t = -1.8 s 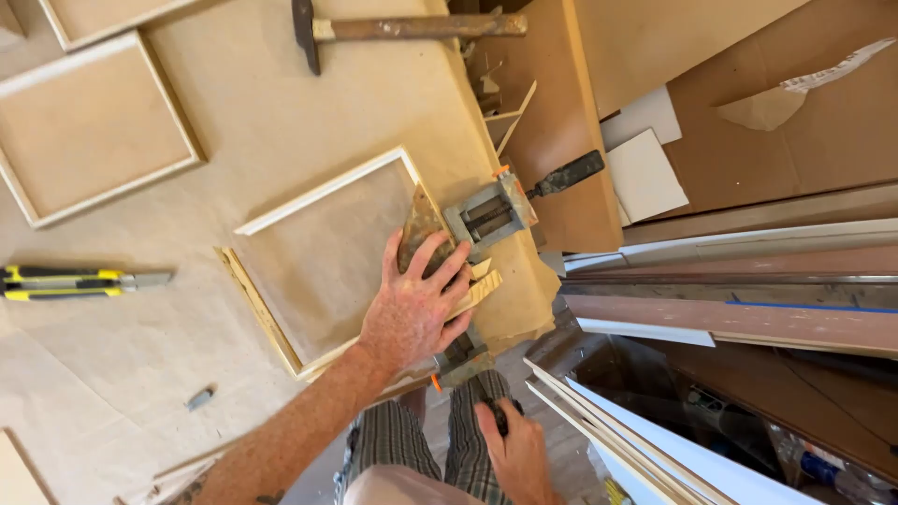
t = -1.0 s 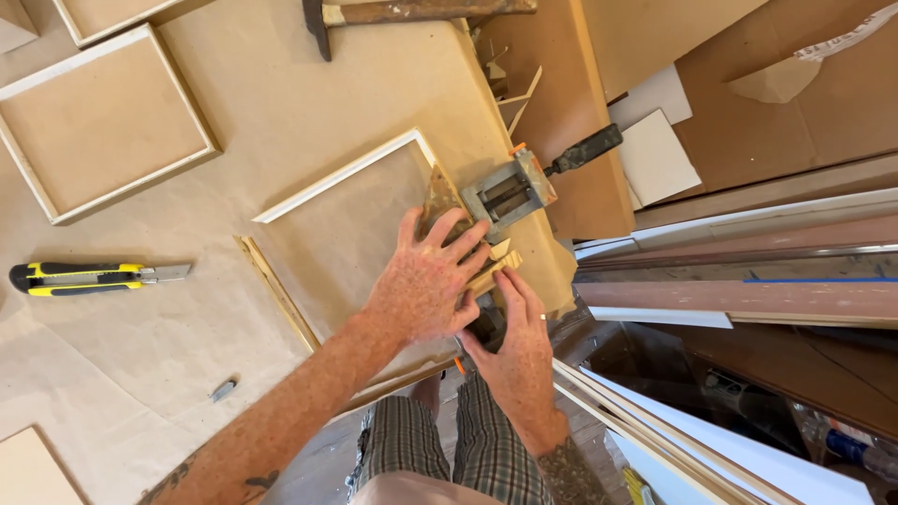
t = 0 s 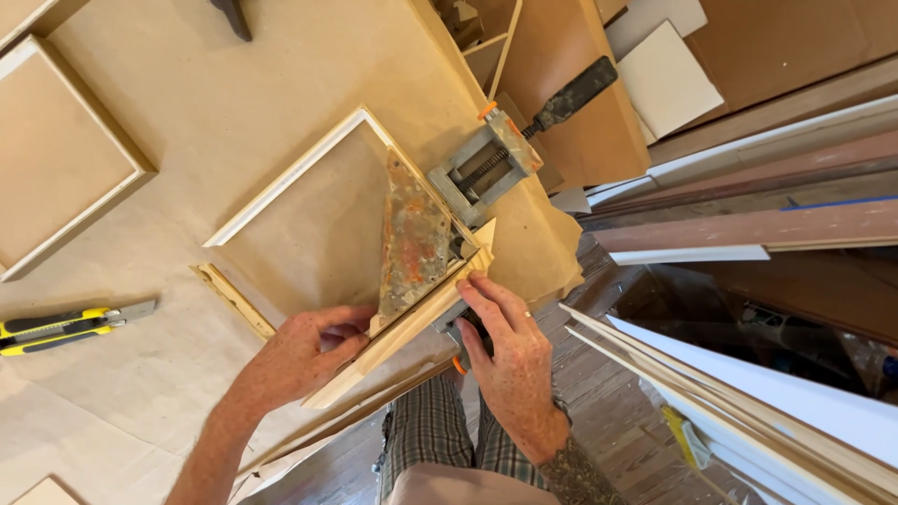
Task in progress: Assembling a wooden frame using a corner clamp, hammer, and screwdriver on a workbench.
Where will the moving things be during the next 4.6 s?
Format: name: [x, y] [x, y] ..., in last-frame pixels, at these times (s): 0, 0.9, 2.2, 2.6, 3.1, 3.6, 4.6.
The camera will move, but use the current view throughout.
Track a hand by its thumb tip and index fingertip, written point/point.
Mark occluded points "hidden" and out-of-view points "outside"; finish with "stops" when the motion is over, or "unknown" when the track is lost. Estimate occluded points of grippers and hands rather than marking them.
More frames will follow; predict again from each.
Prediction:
mitered wood strip: [400, 331] [405, 333] [404, 330] [404, 330] [403, 330] [423, 326] [433, 318]
paint-stained triangular block: [411, 241] [411, 241] [411, 241] [411, 241] [411, 241] [410, 228] [412, 216]
left hand: [365, 338]/[381, 318] [355, 348]/[371, 325] [357, 342]/[372, 321] [356, 345]/[371, 322] [355, 347]/[369, 323] [456, 302]/[475, 243] [461, 300]/[483, 247]

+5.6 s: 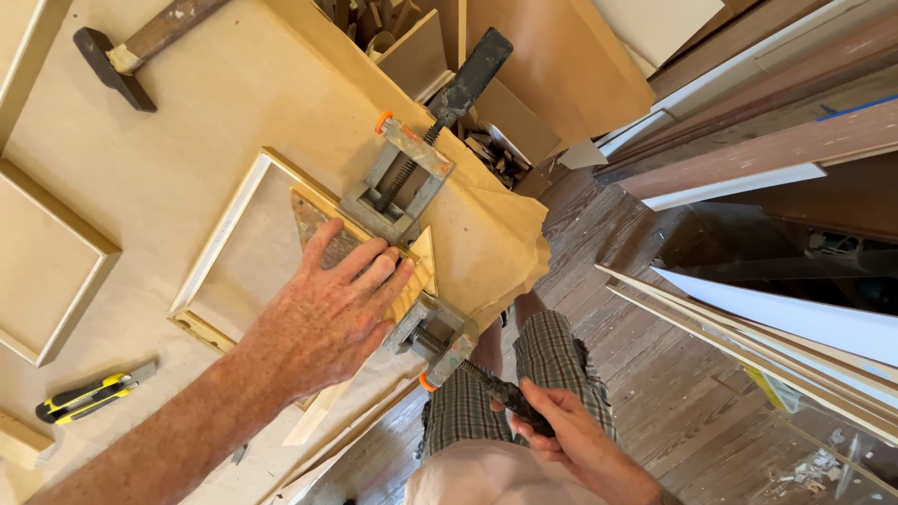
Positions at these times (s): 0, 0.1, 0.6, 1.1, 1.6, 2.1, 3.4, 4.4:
paint-stained triangular block: [327, 248] [324, 248] [327, 242] [331, 239] [342, 261] stops
small gray strip of nails: [240, 453] [240, 453] [240, 453] [240, 453] [240, 453] [240, 453] [240, 453] [237, 485]
black-handled corner clamp screw: [484, 379] [482, 376] [476, 370] [477, 371] [471, 373] [462, 367] stops
left hand: [394, 329]/[405, 262] [392, 328]/[406, 261] [399, 319]/[413, 255] [400, 323]/[404, 277] [410, 354]/[449, 294] [401, 436]/[366, 392] outside [246, 495]/[236, 482]
right hand: [523, 382]/[490, 410] [521, 388]/[508, 430] [496, 410]/[524, 413] [491, 424]/[519, 421] [470, 421]/[492, 424] [416, 340]/[447, 235] outside outside

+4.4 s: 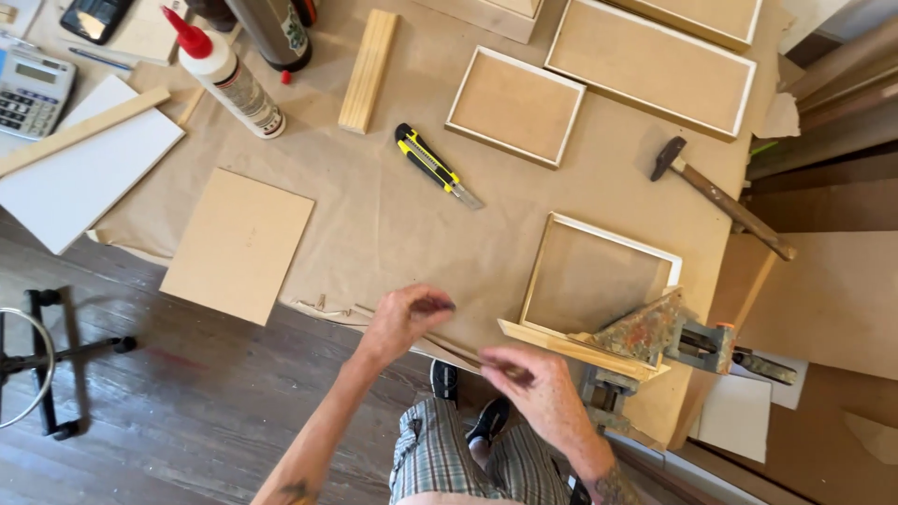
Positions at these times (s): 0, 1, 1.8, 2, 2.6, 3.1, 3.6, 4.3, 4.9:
small gray strip of nails: [446, 306] [468, 431] [486, 473] [498, 474] [482, 500] [503, 499] [462, 380] [432, 293] [432, 293]
left hand: [452, 319]/[452, 306] [458, 455]/[465, 433] [470, 495]/[477, 482] outside/[485, 493] outside outside [440, 306]/[440, 305] [658, 372]/[657, 372] [660, 369]/[657, 371]
right hand: [485, 379]/[478, 357] [537, 430]/[519, 454] [485, 498]/[488, 497] [508, 494]/[507, 496] outside outside [586, 424]/[584, 417] [673, 362]/[668, 357] [667, 366]/[665, 362]

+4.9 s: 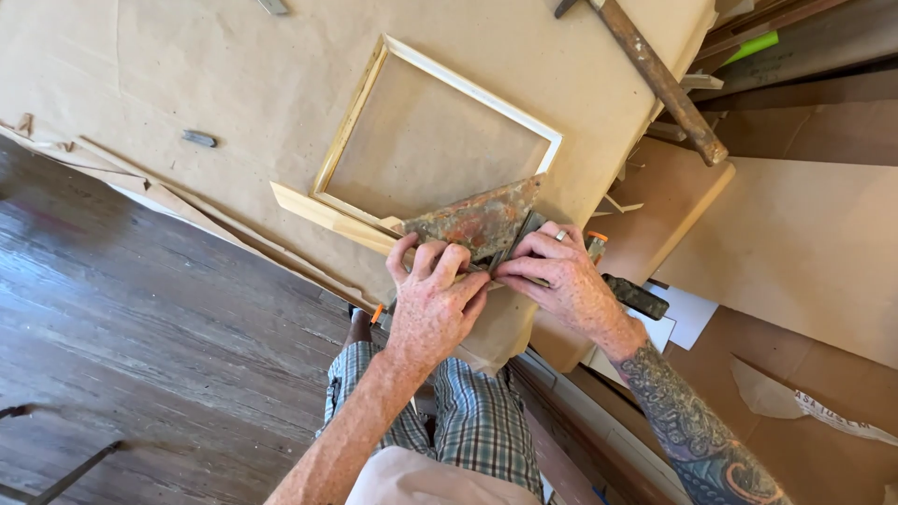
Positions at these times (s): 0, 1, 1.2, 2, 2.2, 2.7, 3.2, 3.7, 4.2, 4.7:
wooden-handled hammer: [645, 59] [746, 178] [591, 353] [546, 365] [549, 368] [564, 368] [668, 396] [561, 357] [544, 342] [598, 368]
left hand: [485, 281]/[478, 283] [482, 283]/[477, 284] [483, 281]/[476, 284] [479, 286]/[474, 287] [471, 289]/[472, 290] [478, 283]/[474, 287] [477, 303]/[479, 216] [462, 293]/[468, 204] stops
right hand: [499, 279]/[499, 273] [697, 301]/[687, 309] [601, 445]/[619, 400] [555, 448]/[567, 399] [556, 451]/[571, 402] [567, 458]/[583, 409] [617, 498]/[605, 470] [559, 437]/[558, 417] [548, 425]/[544, 416] [571, 449]/[562, 435]

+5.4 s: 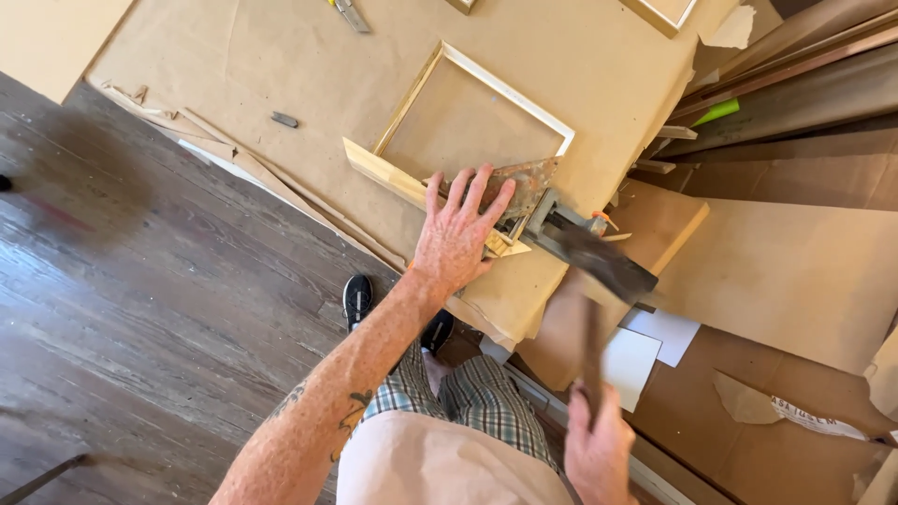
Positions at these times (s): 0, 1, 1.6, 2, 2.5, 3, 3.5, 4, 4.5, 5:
wooden-handled hammer: [593, 334] [634, 99] stops
black-handled corner clamp screw: [417, 287] [417, 287] [410, 316] [426, 334] [415, 329] [416, 323] [420, 323] [430, 318] [453, 297] [500, 254]
black-handled corner clamp screw: [568, 231] [568, 231] [603, 259] stops
left hand: [491, 269]/[511, 182] [511, 295]/[481, 318] [421, 332]/[415, 349] [443, 357]/[414, 381] [412, 369]/[397, 351] [416, 357]/[384, 345] [386, 352]/[423, 366] [397, 351]/[403, 385] [490, 235]/[471, 175] [505, 236]/[500, 162]
right hand: [582, 397]/[576, 385] [667, 157]/[681, 136] [596, 282]/[607, 292] [612, 272]/[623, 273] [633, 268]/[616, 289] [660, 258]/[613, 286] [626, 292]/[642, 272] [632, 292]/[644, 274] [635, 292]/[653, 270] [638, 287]/[643, 268]

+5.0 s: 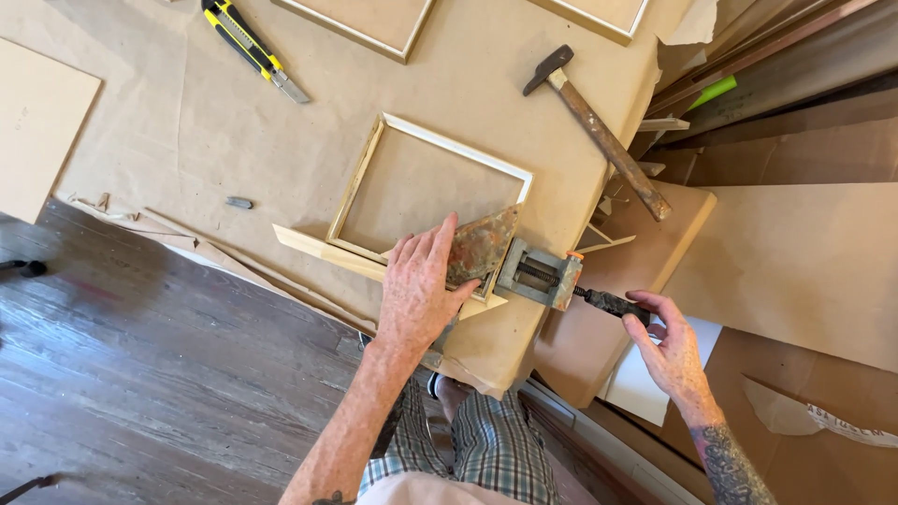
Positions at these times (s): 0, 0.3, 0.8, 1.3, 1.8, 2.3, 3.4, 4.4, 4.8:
small wooden frame: [429, 206] [429, 206] [429, 206] [429, 206] [429, 206] [429, 206] [435, 201] outside outside
paint-stained triangular block: [467, 250] [472, 248] [472, 250] [447, 220] [442, 198] [438, 195] [175, 137] stops
left hand: [473, 286]/[453, 216] [473, 289]/[459, 223] [471, 287]/[462, 230] [446, 261]/[430, 198] [443, 238]/[436, 180] [438, 237]/[429, 174] [431, 266]/[414, 259] outside/[382, 394] outside
right hand: [628, 317]/[633, 294] [627, 316]/[631, 294] [625, 324]/[638, 300] [652, 295]/[626, 304] [627, 240]/[613, 239] [569, 207]/[571, 195] [530, 172]/[532, 159] [520, 476]/[518, 372] outside/[586, 474]

